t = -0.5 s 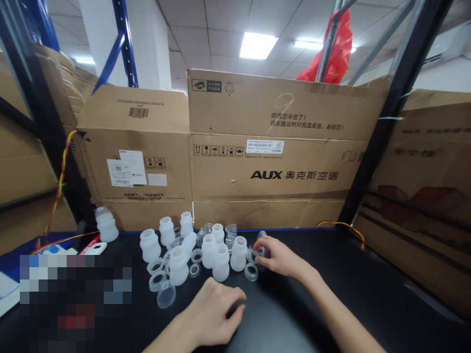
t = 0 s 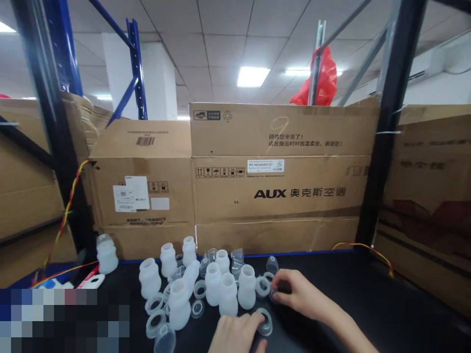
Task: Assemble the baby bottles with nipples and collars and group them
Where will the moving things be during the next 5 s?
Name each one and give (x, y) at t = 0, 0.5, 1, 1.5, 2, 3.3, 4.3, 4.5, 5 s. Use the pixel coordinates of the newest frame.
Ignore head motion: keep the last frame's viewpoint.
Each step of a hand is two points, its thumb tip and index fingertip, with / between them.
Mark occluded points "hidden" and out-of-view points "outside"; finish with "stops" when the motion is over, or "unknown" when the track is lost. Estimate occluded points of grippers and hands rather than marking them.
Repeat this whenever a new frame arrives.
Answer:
translucent screw collar: (263, 322) (259, 338) (256, 321) (258, 321) (258, 320) (246, 317) (247, 317) (249, 313) (253, 300)
clear silicone nipple: (274, 295) (271, 285) (269, 293) (268, 314) (264, 323) (248, 319) (247, 315) (250, 305) (258, 288)
left hand: (260, 349)/(264, 325) outside/(264, 348) (252, 305)/(259, 321) (252, 306)/(261, 308) (250, 302)/(260, 300) (254, 315)/(255, 309) (256, 318)/(257, 304) (249, 311)/(251, 297) (242, 305)/(227, 265)
right hand: (278, 300)/(275, 294) (270, 294)/(267, 277) (273, 307)/(266, 292) (267, 322)/(263, 312) (263, 322)/(265, 319) (251, 322)/(244, 310) (255, 314)/(249, 310) (255, 316)/(249, 294) (257, 303)/(254, 296)

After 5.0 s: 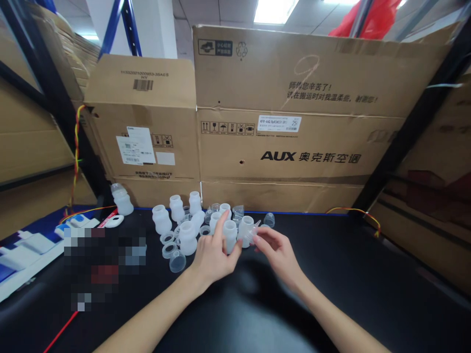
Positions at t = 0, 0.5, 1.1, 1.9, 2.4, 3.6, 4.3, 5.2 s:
white baby bottle: (230, 237) (243, 253) (247, 257) (245, 255) (249, 261) (252, 261) (250, 261) (251, 256)
translucent screw collar: (249, 237) (246, 240) (247, 242) (247, 241) (251, 247) (254, 246) (252, 246) (253, 242)
clear silicone nipple: (254, 229) (249, 235) (249, 237) (247, 234) (252, 241) (255, 240) (254, 240) (254, 237)
left hand: (239, 241)/(227, 212) (249, 251)/(246, 239) (253, 254)/(252, 245) (252, 253)/(251, 245) (256, 261)/(254, 258) (258, 262)/(257, 251) (258, 260)/(256, 255) (253, 265)/(251, 237)
right hand: (252, 239)/(249, 236) (249, 246)/(249, 238) (249, 247)/(243, 237) (256, 251)/(252, 222) (255, 254)/(251, 223) (252, 259)/(251, 236) (250, 254)/(250, 242) (263, 226)/(257, 217)

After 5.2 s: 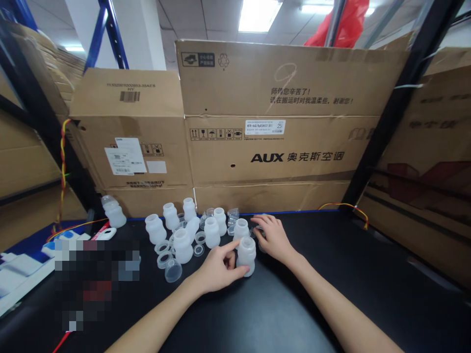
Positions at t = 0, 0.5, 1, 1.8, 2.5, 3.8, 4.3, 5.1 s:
white baby bottle: (246, 259) (247, 260) (247, 262) (247, 258) (219, 239) (236, 264) (267, 215) (285, 220)
white baby bottle: (241, 229) (241, 229) (241, 229) (241, 229) (241, 229) (241, 229) (241, 229) (228, 240)
translucent screw collar: (247, 245) (249, 246) (251, 249) (252, 246) (241, 240) (253, 247) (280, 207) (288, 210)
clear silicone nipple: (248, 239) (251, 238) (252, 242) (254, 238) (250, 239) (258, 241) (286, 203) (289, 204)
clear dome cap: (266, 214) (268, 212) (254, 230) (252, 237) (250, 239) (257, 242) (286, 204) (289, 205)
left hand: (249, 267)/(245, 240) (249, 272)/(247, 241) (249, 276)/(247, 262) (250, 277)/(243, 269) (212, 230)/(217, 234) (237, 270)/(238, 259) (235, 258)/(239, 245) (228, 245)/(230, 229)
right hand: (257, 228)/(252, 220) (269, 214)/(266, 213) (259, 239)/(251, 220) (258, 244)/(248, 233) (252, 243)/(244, 230) (251, 227)/(268, 255) (284, 203)/(278, 205) (286, 207)/(297, 195)

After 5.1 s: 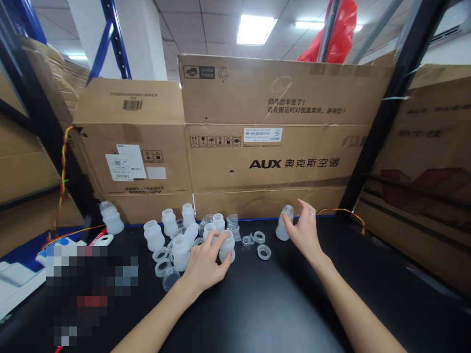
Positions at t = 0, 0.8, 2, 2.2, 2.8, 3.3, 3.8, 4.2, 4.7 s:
translucent collar with nipple: (263, 252) (263, 252) (263, 252) (263, 252) (258, 264) (248, 268) (245, 264) (242, 258) (239, 257)
clear silicone nipple: (247, 241) (247, 241) (256, 244) (253, 245) (253, 245) (253, 245) (253, 245) (253, 245) hidden
left hand: (228, 252)/(229, 236) (230, 257)/(234, 241) (242, 281)/(248, 280) (242, 281)/(248, 281) (246, 281)/(248, 266) (248, 281)/(250, 266) (246, 276)/(248, 259) (245, 270)/(244, 255) (244, 265)/(243, 252)
right hand: (285, 213)/(295, 201) (256, 240)/(249, 238) (265, 241)/(261, 240) (263, 238)/(266, 243) (253, 261)/(263, 267) (252, 259)/(255, 263) (259, 239)/(250, 238) (251, 246)/(247, 245) (246, 265)/(241, 264)

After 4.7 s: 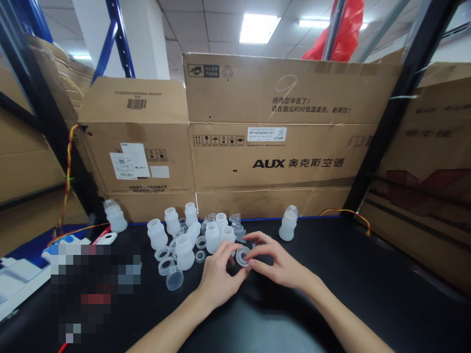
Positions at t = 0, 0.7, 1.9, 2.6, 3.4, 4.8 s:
white baby bottle: (227, 236) (227, 236) (227, 236) (227, 236) (231, 242) (245, 265)
left hand: (247, 265)/(246, 252) (241, 271)/(247, 255) (244, 265)/(247, 246) (235, 256)/(243, 249) (235, 253)/(226, 228) (249, 259)/(244, 247)
right hand: (250, 264)/(245, 263) (240, 281)/(244, 271) (247, 255)/(242, 247) (247, 256)/(244, 237) (243, 259)/(250, 233) (244, 256)/(246, 247)

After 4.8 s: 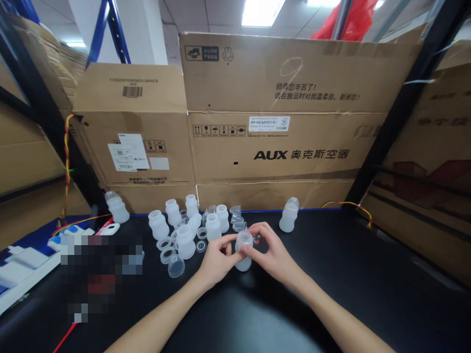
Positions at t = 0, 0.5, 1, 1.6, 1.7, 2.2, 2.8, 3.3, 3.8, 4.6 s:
white baby bottle: (244, 255) (242, 254) (246, 260) (248, 263) (249, 265) (248, 265) (250, 266) (248, 265) (249, 263) (284, 241)
translucent collar with nipple: (244, 240) (243, 240) (247, 245) (250, 248) (250, 248) (250, 248) (251, 250) (250, 248) (250, 246) (288, 226)
left hand: (248, 249)/(244, 237) (248, 249)/(243, 237) (252, 257)/(248, 242) (253, 261)/(251, 246) (254, 262)/(252, 246) (254, 262)/(252, 248) (254, 265)/(252, 246) (254, 262)/(251, 244) (253, 262)/(252, 246) (251, 266)/(251, 263)
right hand: (243, 246)/(246, 237) (249, 246)/(252, 218) (250, 249)/(251, 219) (250, 254)/(247, 223) (250, 255)/(246, 224) (252, 254)/(247, 224) (250, 256)/(246, 228) (251, 256)/(246, 230) (251, 253)/(249, 227) (280, 228)/(283, 221)

